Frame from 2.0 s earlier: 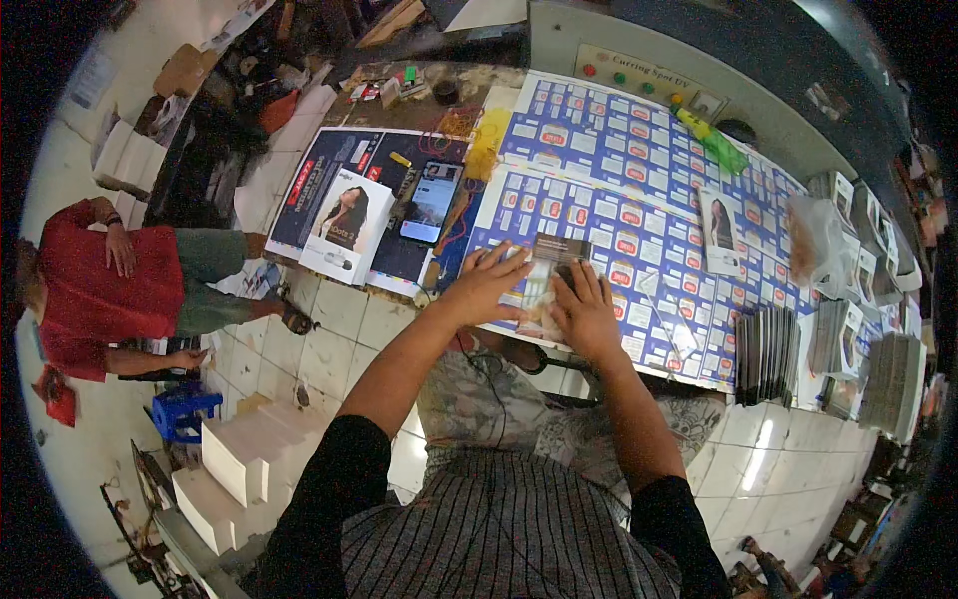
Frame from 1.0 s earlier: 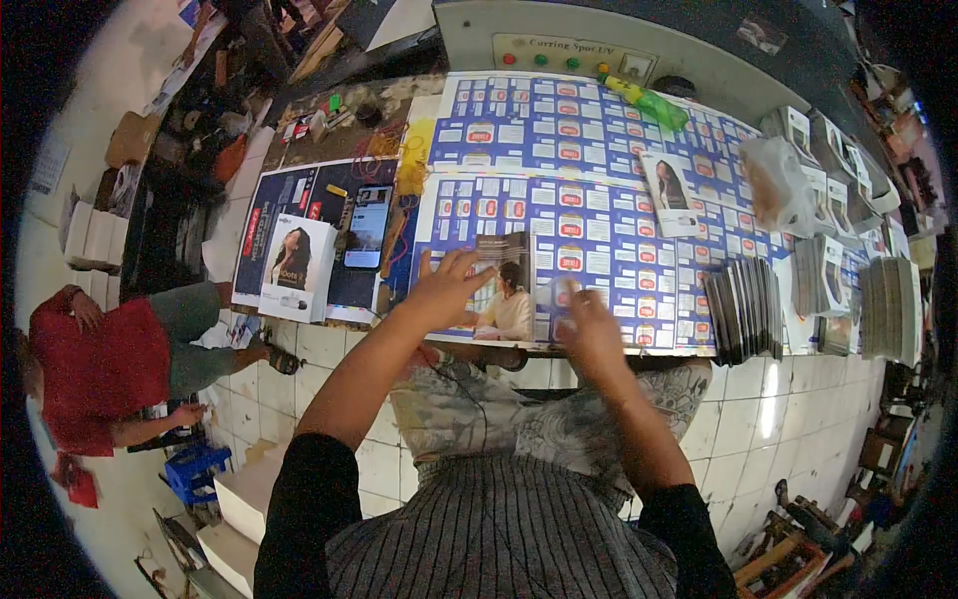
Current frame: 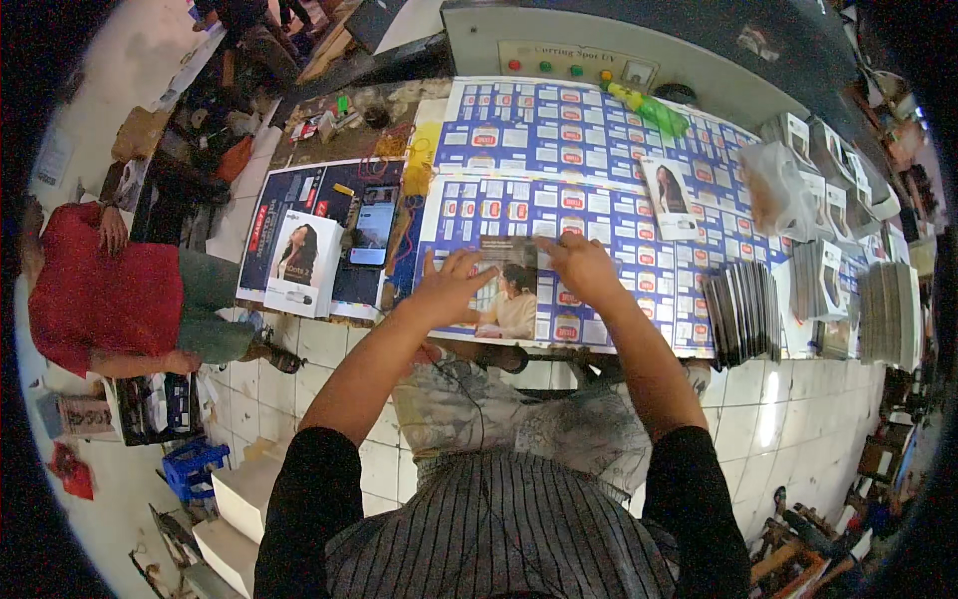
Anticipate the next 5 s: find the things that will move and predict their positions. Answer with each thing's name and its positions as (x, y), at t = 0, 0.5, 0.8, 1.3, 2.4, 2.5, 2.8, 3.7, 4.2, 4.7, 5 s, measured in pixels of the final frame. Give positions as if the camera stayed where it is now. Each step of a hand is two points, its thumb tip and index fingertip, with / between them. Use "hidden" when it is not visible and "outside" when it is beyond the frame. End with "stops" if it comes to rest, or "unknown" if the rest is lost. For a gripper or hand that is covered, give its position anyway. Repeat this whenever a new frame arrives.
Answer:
folded glossy brochure: (506, 288) (507, 285) (508, 282) (667, 193) (666, 201) stops
folded glossy brochure: hidden hidden hidden hidden (530, 303) (532, 299) (505, 290) (551, 274) (523, 281) (507, 276) (509, 276)
small clear plastic creasing tool: (542, 244) (571, 267) hidden hidden hidden hidden hidden hidden hidden hidden hidden
left hand: (474, 320)/(493, 266) (478, 315)/(487, 264) (469, 321)/(475, 270) unknown
right hand: (557, 259)/(542, 234) (572, 283)/(579, 250) (506, 298)/(514, 285) (640, 215)/(655, 188) (548, 316)/(567, 278) (548, 315)/(571, 275) (524, 320)/(536, 285) (582, 284)/(572, 274) (526, 301)/(527, 266) (507, 304)/(511, 265) (503, 305)/(511, 266)

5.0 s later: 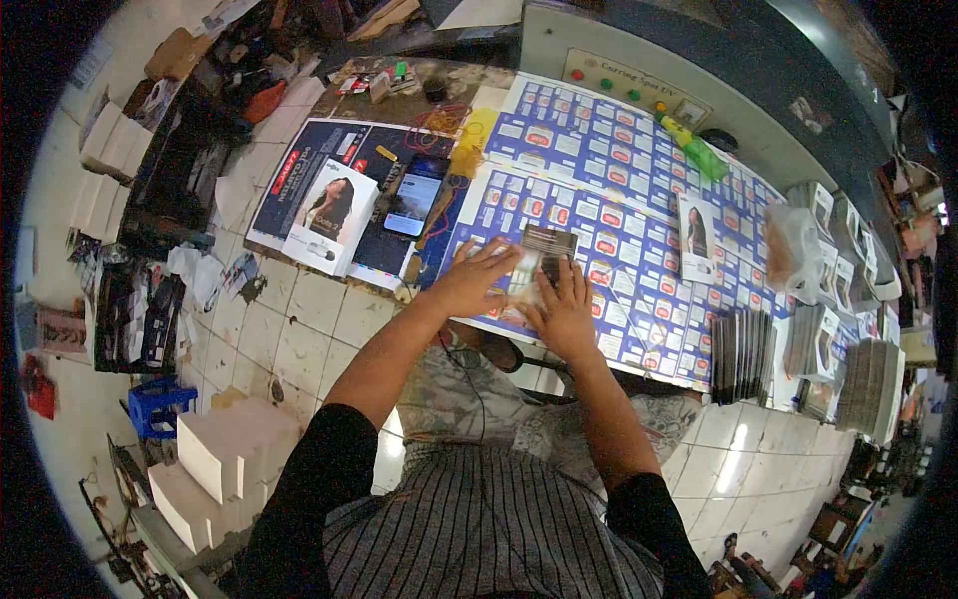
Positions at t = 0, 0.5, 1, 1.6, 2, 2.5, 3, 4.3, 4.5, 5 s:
folded glossy brochure: (536, 276) (536, 276) (531, 279) (531, 278) (527, 276) (531, 282) (531, 276) (693, 239) stops
folded glossy brochure: hidden hidden hidden hidden hidden hidden hidden (758, 354) (748, 349) (526, 287)
small clear plastic creasing tool: hidden hidden hidden (622, 283) (574, 297) (594, 241) (599, 282) hidden hidden hidden

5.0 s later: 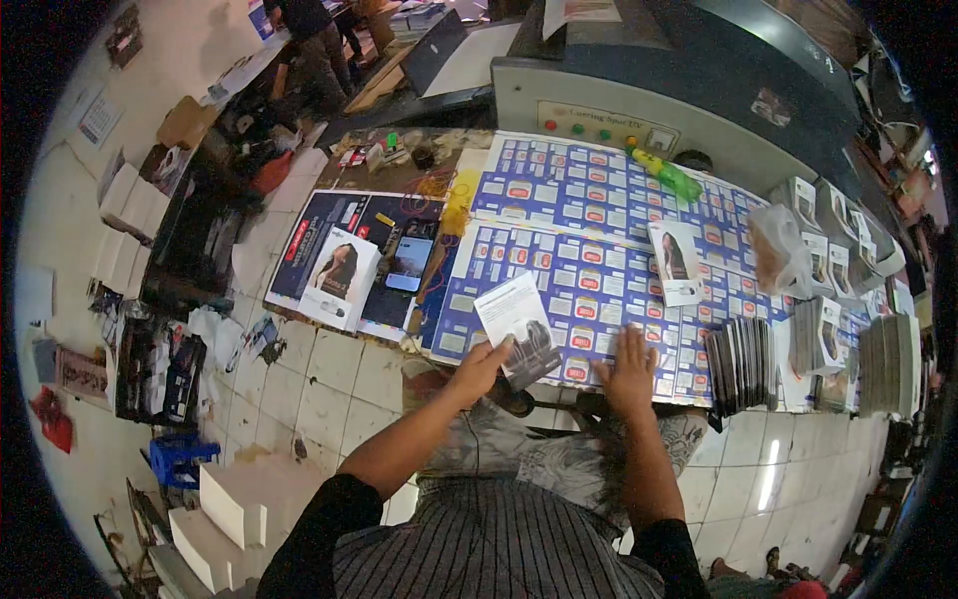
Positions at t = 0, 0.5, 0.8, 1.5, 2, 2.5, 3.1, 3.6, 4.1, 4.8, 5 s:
folded glossy brochure: (518, 329) (515, 324) (535, 328) (552, 324) (532, 320) (524, 317) stops
small clear plastic creasing tool: hidden hidden hidden hidden hidden hidden hidden hidden hidden (547, 334) (567, 281)
left hand: (507, 335)/(518, 338) (510, 339)/(522, 340) (499, 330)/(507, 315) (538, 349)/(553, 318) (528, 347)/(538, 310) (489, 324)/(498, 293) (494, 349)/(504, 306) (494, 350)/(504, 306) (495, 350)/(506, 307) (489, 352)/(516, 315) (493, 351)/(520, 313)
right hand: (590, 359)/(617, 326) (532, 360)/(551, 325) (556, 336)/(555, 324) (588, 329)/(586, 316) (545, 334)/(552, 307) (527, 333)/(537, 299) (532, 336)/(539, 301) (530, 334)/(539, 302) (536, 332)/(545, 300) (553, 344)/(555, 317) (575, 298)/(575, 274)

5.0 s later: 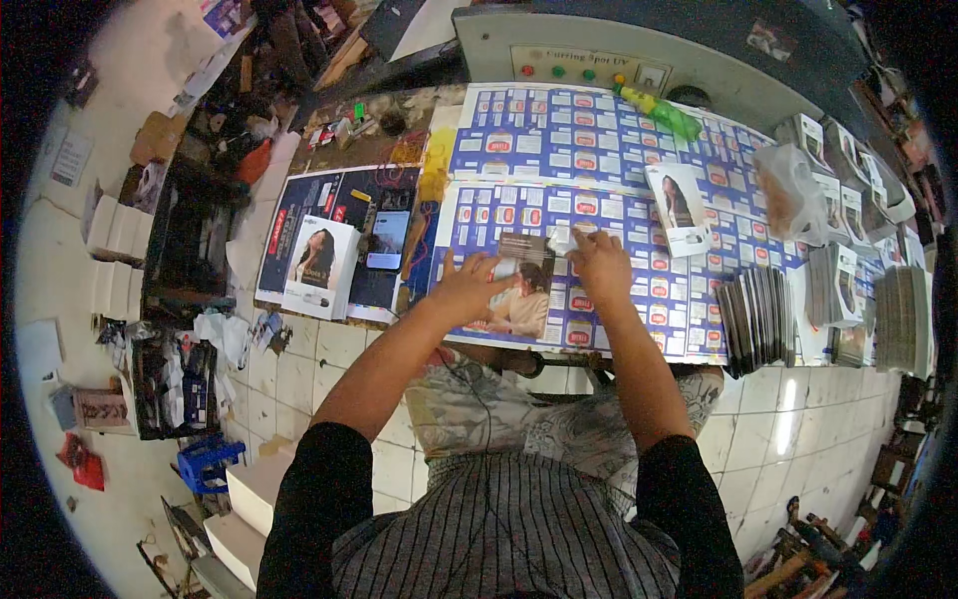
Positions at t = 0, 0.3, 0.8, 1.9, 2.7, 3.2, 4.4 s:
folded glossy brochure: (519, 286) (518, 285) (517, 286) (518, 283) (670, 167) (674, 192) (700, 200)
small clear plastic creasing tool: (561, 237) (554, 244) (603, 263) (601, 275) hidden hidden hidden
left hand: (489, 319)/(515, 276) (488, 318)/(514, 277) (492, 318)/(516, 275) (495, 315)/(510, 271) (494, 316)/(492, 267) (493, 315)/(490, 269) (533, 323)/(529, 284)
right hand: (571, 255)/(570, 229) (566, 251)/(560, 226) (593, 277)/(590, 258) (590, 300)/(584, 279) (664, 199)/(670, 185) (649, 224)/(699, 194) (735, 316)/(740, 295)

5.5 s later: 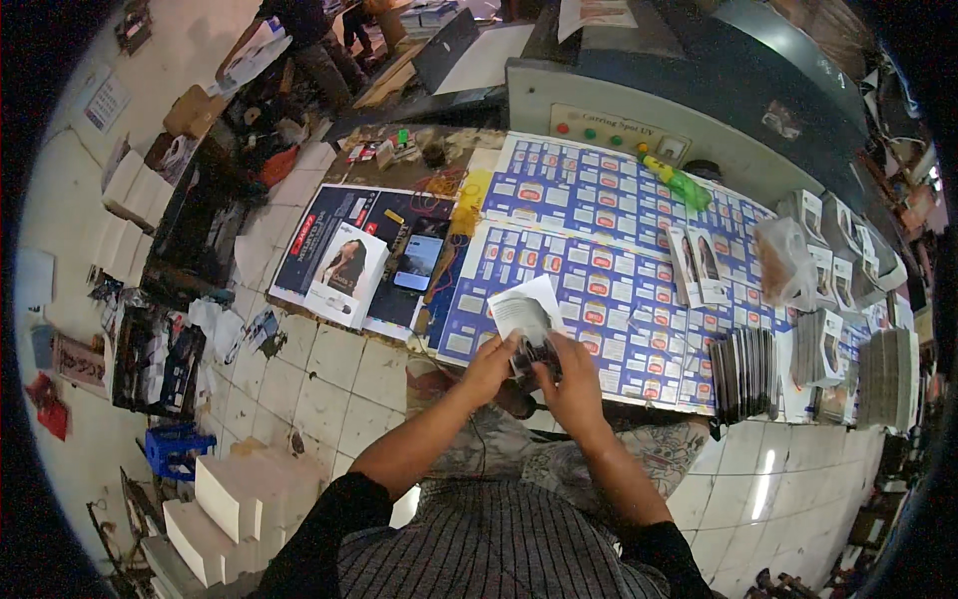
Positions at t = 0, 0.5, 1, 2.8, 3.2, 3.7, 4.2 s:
folded glossy brochure: (528, 325) (554, 323) (561, 329) (527, 324) stops
small clear plastic creasing tool: hidden hidden hidden hidden hidden (619, 316) (569, 325)
left hand: (515, 330)/(529, 327) (521, 328)/(510, 301) (553, 351)/(557, 316) unknown
right hand: (542, 360)/(559, 328) (586, 341)/(595, 325) (600, 334)/(587, 325) (525, 346)/(534, 311) (527, 341)/(532, 311) (595, 332)/(614, 303) (579, 347)/(585, 317)

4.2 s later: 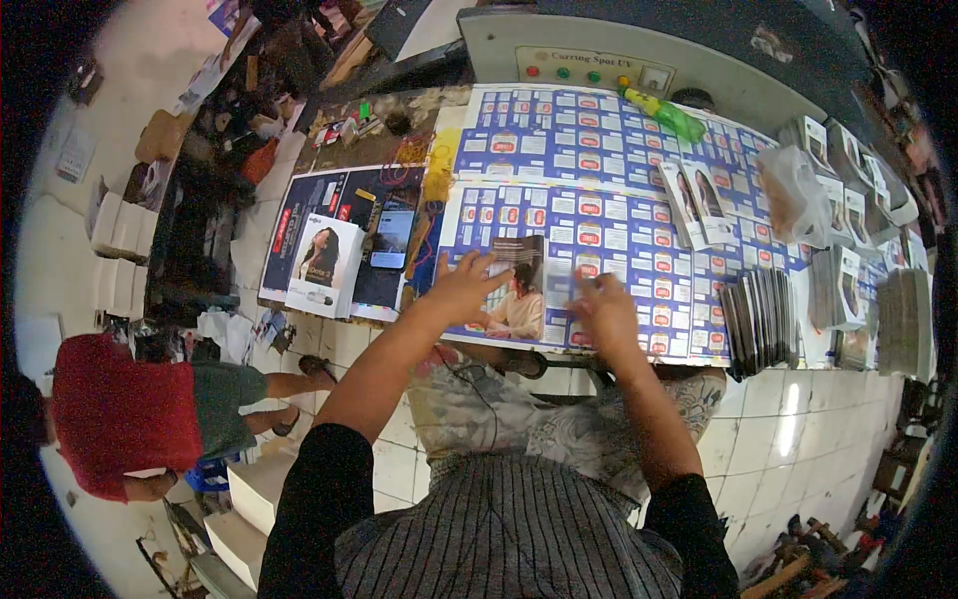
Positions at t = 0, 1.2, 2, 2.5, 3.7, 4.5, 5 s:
folded glossy brochure: (515, 288) (518, 283) (713, 205) stops
folded glossy brochure: hidden hidden hidden (777, 315) (524, 289) (547, 284) (556, 285)
left hand: (485, 323)/(510, 271) (490, 320)/(501, 265) (486, 317)/(482, 267) (501, 303)/(493, 261) (503, 295)/(523, 293) (514, 283)/(501, 261) (552, 303)/(551, 269)
right hand: (578, 304)/(581, 271) (529, 293)/(551, 275) (751, 231)/(773, 228) (767, 334)/(776, 313) (530, 314)/(564, 267) (586, 283)/(592, 267) (593, 288)/(583, 280)

